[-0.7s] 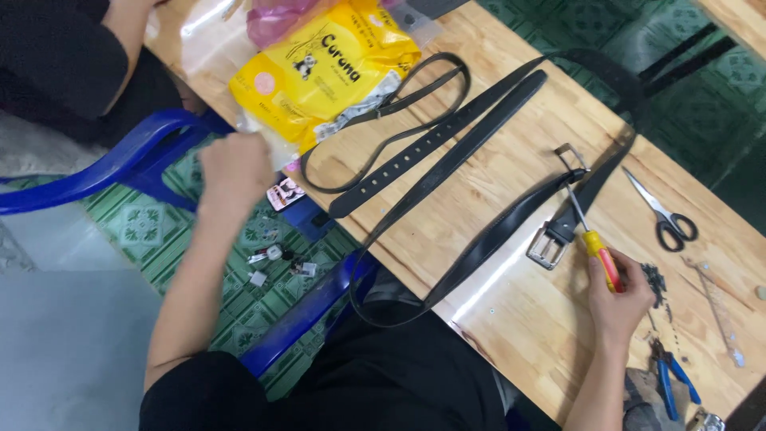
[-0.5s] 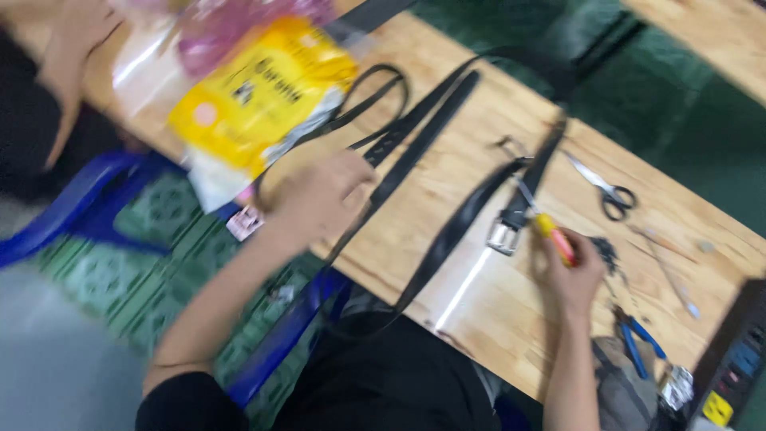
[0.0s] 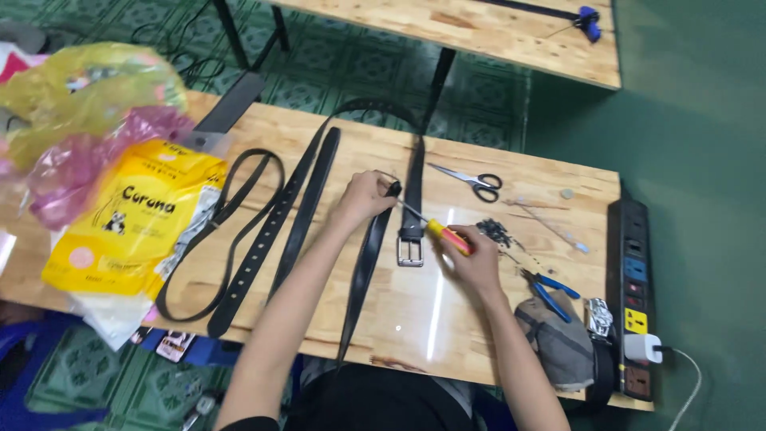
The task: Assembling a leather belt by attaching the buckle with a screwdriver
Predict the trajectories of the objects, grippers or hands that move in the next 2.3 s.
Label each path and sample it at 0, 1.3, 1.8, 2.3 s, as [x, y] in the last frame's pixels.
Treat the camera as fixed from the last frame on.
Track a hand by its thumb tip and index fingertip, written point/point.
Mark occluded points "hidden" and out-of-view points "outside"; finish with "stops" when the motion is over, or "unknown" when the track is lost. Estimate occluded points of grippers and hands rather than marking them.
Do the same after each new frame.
left hand: [397, 202]/[391, 188] [393, 197]/[394, 180] [390, 187]/[389, 181] [388, 190]/[388, 186]
right hand: [439, 244]/[447, 227] [465, 230]/[473, 211] [465, 227]/[461, 217] [461, 230]/[464, 219]

